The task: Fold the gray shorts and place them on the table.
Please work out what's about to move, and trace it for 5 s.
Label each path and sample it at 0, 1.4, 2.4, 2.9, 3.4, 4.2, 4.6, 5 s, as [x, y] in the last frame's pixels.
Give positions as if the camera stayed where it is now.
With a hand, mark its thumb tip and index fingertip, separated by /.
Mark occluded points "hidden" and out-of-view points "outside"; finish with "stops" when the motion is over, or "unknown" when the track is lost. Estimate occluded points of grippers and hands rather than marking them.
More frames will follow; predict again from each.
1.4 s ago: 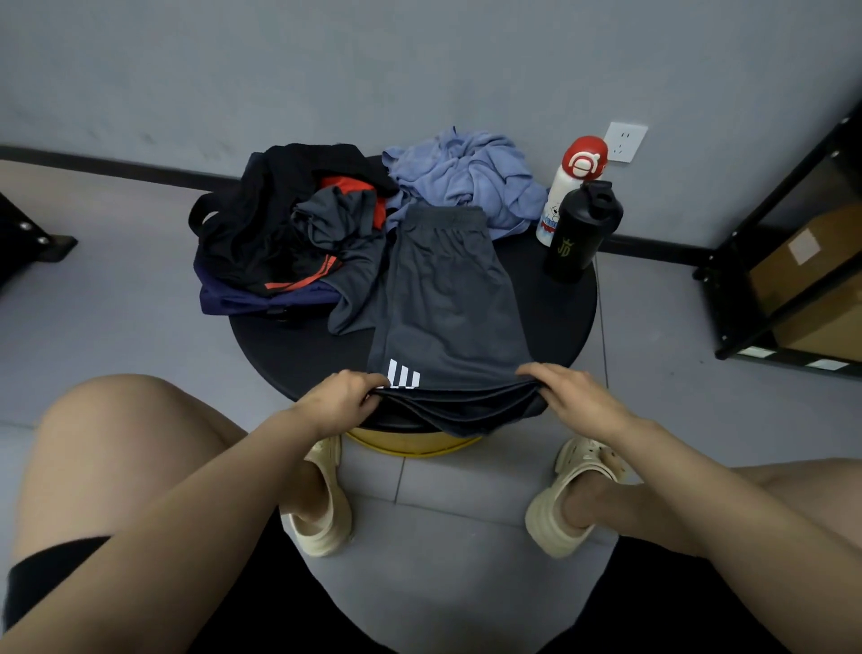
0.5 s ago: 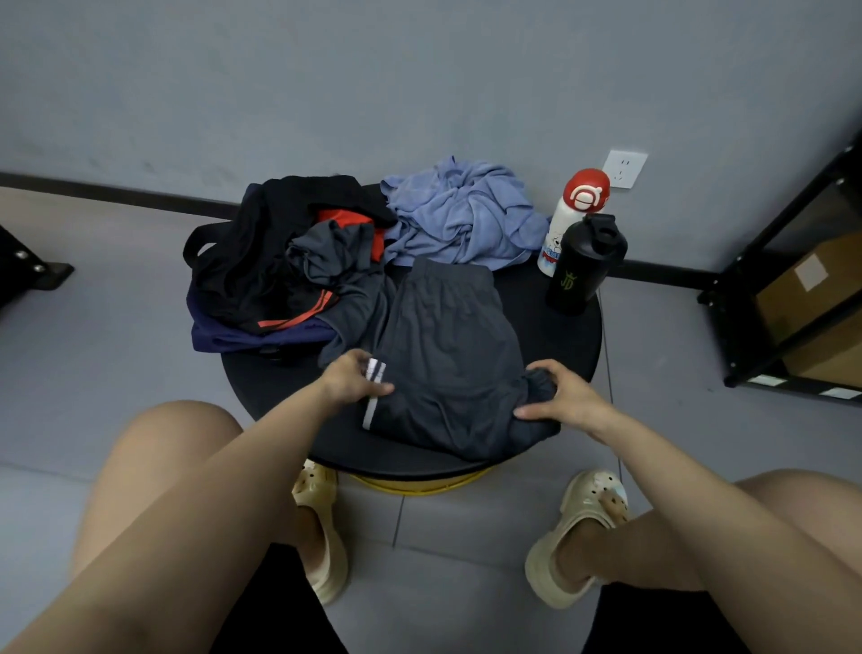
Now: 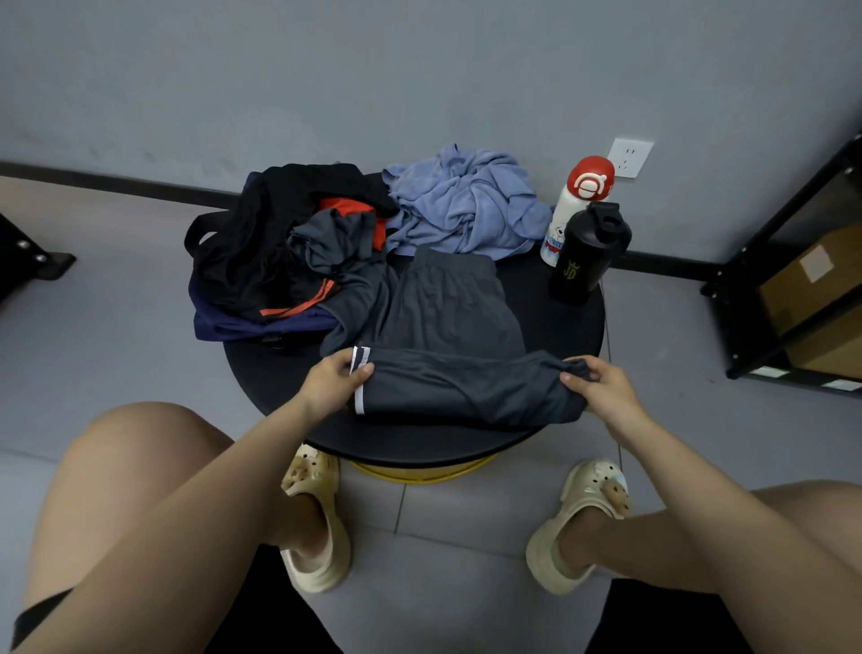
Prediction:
gray shorts with white stripes: [458, 353] [457, 333] [459, 354] [469, 385] [476, 389] [474, 369] [476, 371] [473, 363]
left hand: [369, 363]/[369, 354] [379, 267]/[377, 268] [434, 385]/[437, 346] [433, 352]/[443, 324] [424, 328]/[422, 326] [455, 357]/[455, 324] [445, 374]/[446, 337] [434, 346]/[445, 320]
right hand: [560, 377]/[558, 366] [542, 284]/[539, 283] [479, 396]/[472, 356] [504, 390]/[492, 357] [537, 331]/[537, 331] [492, 364]/[494, 330] [500, 363]/[497, 323] [466, 365]/[477, 329]

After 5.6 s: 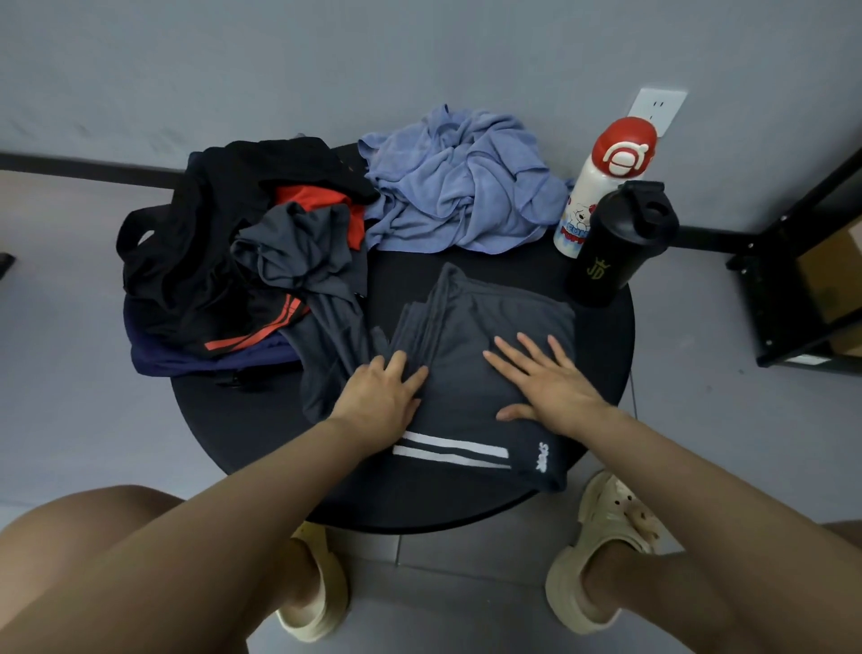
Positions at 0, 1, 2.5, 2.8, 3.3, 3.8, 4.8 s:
gray shorts with white stripes: [482, 380] [485, 379] [481, 370] [477, 380] [472, 378] [477, 378] [472, 364]
left hand: [424, 390]/[429, 352] [392, 424]/[406, 375] [386, 412]/[441, 390] [401, 406]/[422, 367] [411, 421]/[414, 389] [433, 357]/[426, 354] [463, 371]/[461, 329]
right hand: [493, 413]/[486, 346] [503, 414]/[485, 368] [566, 461]/[525, 436] [555, 398]/[546, 382] [522, 400]/[530, 366] [527, 359]/[539, 355] [490, 372]/[490, 334]

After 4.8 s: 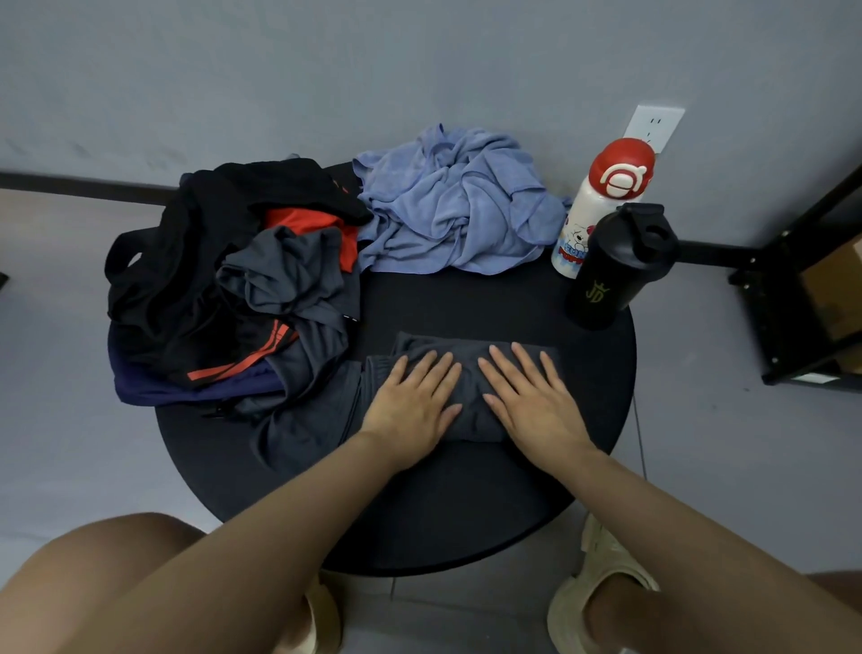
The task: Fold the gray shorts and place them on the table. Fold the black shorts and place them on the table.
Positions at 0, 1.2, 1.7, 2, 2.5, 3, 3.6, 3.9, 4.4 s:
gray shorts with white stripes: [469, 388] [470, 360] [472, 321] [475, 311] [472, 306] [502, 298] stops
black shorts with red stripes: [195, 267] [195, 267] [195, 267] [195, 267] [195, 267] [195, 267] [212, 290] [196, 290] [73, 194]
left hand: [458, 399]/[457, 354] [451, 370]/[449, 326] [454, 327]/[452, 289] [457, 314]/[454, 278] [447, 303]/[447, 267] [228, 273]/[211, 224] [140, 307]/[141, 297] [116, 274]/[123, 261] outside
right hand: [487, 400]/[486, 359] [490, 374]/[495, 333] [493, 328]/[495, 293] [495, 316]/[497, 282] [490, 304]/[497, 274] [323, 267]/[329, 217] [184, 276]/[165, 227] [153, 266]/[138, 243] [60, 76]/[63, 88]

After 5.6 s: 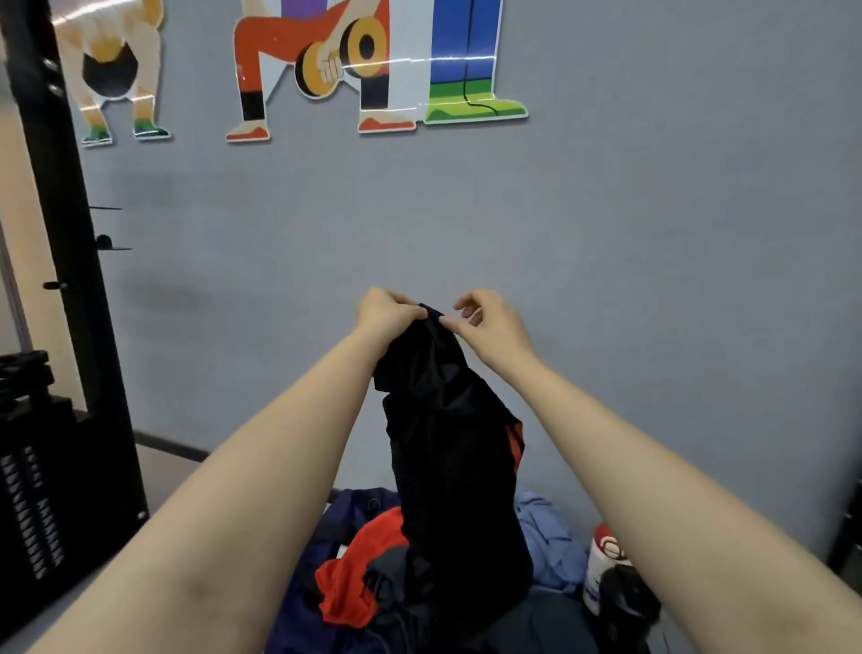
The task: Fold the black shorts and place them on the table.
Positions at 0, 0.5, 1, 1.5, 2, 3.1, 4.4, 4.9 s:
black shorts with red stripes: [451, 472] [425, 478] [472, 475] [469, 476] [456, 501] [453, 511] [449, 507] [456, 495]
left hand: [423, 312]/[421, 313] [421, 316]/[420, 320] [431, 422]/[437, 393] [423, 325]/[430, 323] [471, 337]/[460, 329] [463, 380]/[469, 372] [383, 395]/[396, 375] [358, 356]/[367, 356]
right hand: [441, 317]/[452, 312] [466, 321]/[449, 315] [485, 310]/[465, 306] [524, 343]/[517, 343] [458, 356]/[465, 351] [473, 355]/[470, 345] [521, 358]/[523, 342] [537, 359]/[546, 351]

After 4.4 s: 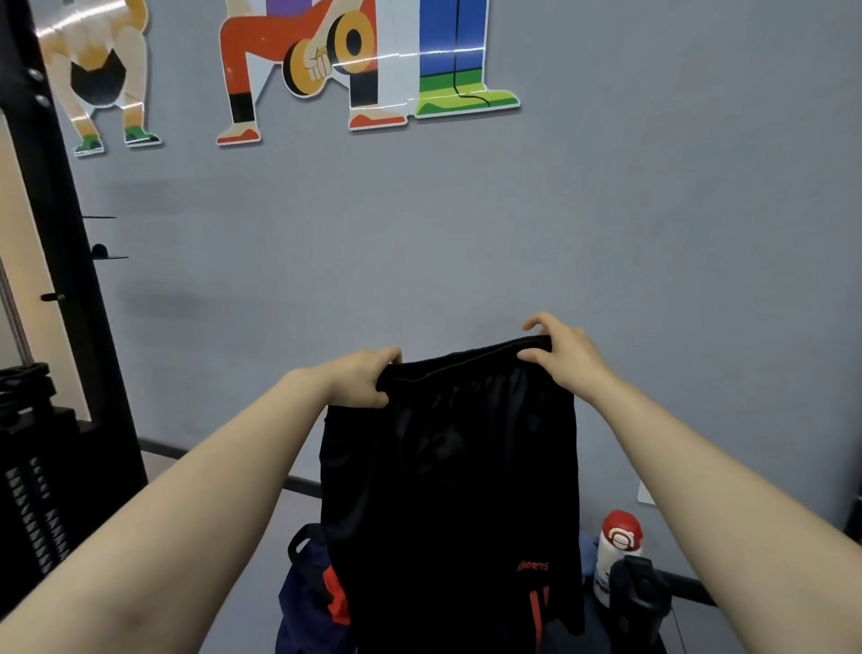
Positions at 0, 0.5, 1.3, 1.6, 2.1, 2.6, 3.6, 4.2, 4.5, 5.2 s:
black shorts with red stripes: [451, 506] [458, 494] [461, 501] [459, 503] [454, 505] [463, 528] [446, 478] [438, 476] [435, 482] [495, 482]
left hand: [381, 395]/[393, 375] [354, 357]/[363, 356] [389, 361]/[387, 358] [383, 363]/[375, 363] [377, 369]/[366, 371] [437, 372]/[425, 376] [445, 335]/[451, 322] [432, 339]/[437, 325] [432, 340]/[436, 327] [438, 333]/[438, 320]
right hand: [519, 352]/[521, 336] [536, 352]/[545, 344] [556, 363]/[560, 355] [558, 372]/[537, 360] [540, 376]/[548, 373] [482, 378]/[492, 376] [493, 371]/[489, 344] [494, 358]/[480, 368] [485, 385]/[484, 388] [517, 328]/[529, 309]

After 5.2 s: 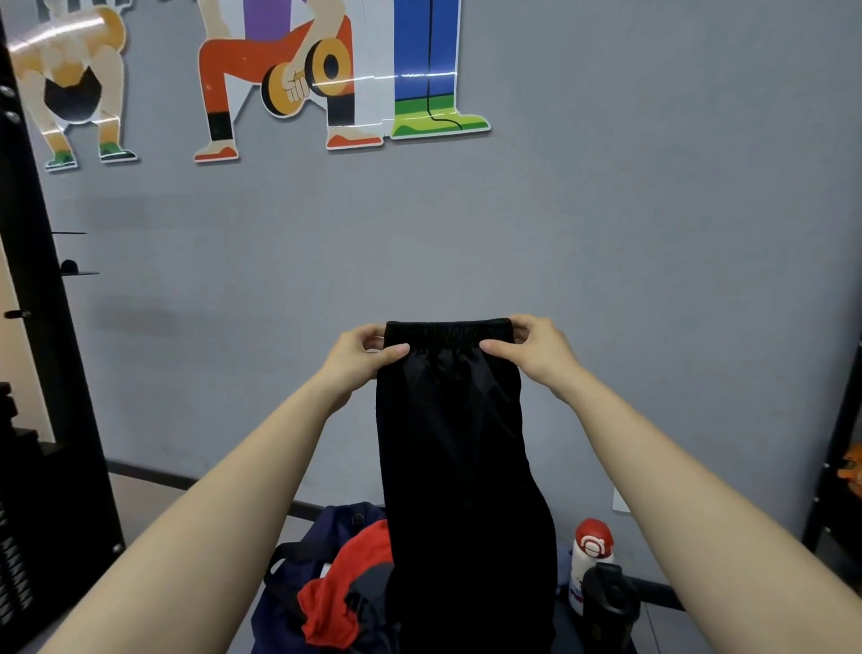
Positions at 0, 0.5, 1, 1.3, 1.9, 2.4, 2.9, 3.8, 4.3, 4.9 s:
black shorts with red stripes: [461, 492] [452, 534] outside outside outside outside outside outside stops
left hand: [406, 347]/[405, 335] [406, 384]/[405, 371] [407, 477]/[410, 459] [396, 566]/[406, 545] [402, 611]/[403, 591] [433, 563]/[430, 553] [450, 546]/[449, 548] outside outside outside
right hand: [481, 342]/[492, 324] [499, 386]/[492, 358] [531, 482]/[527, 445] [526, 565]/[529, 526] [496, 602]/[500, 573] [506, 558]/[509, 545] [515, 552]/[521, 547] outside outside outside

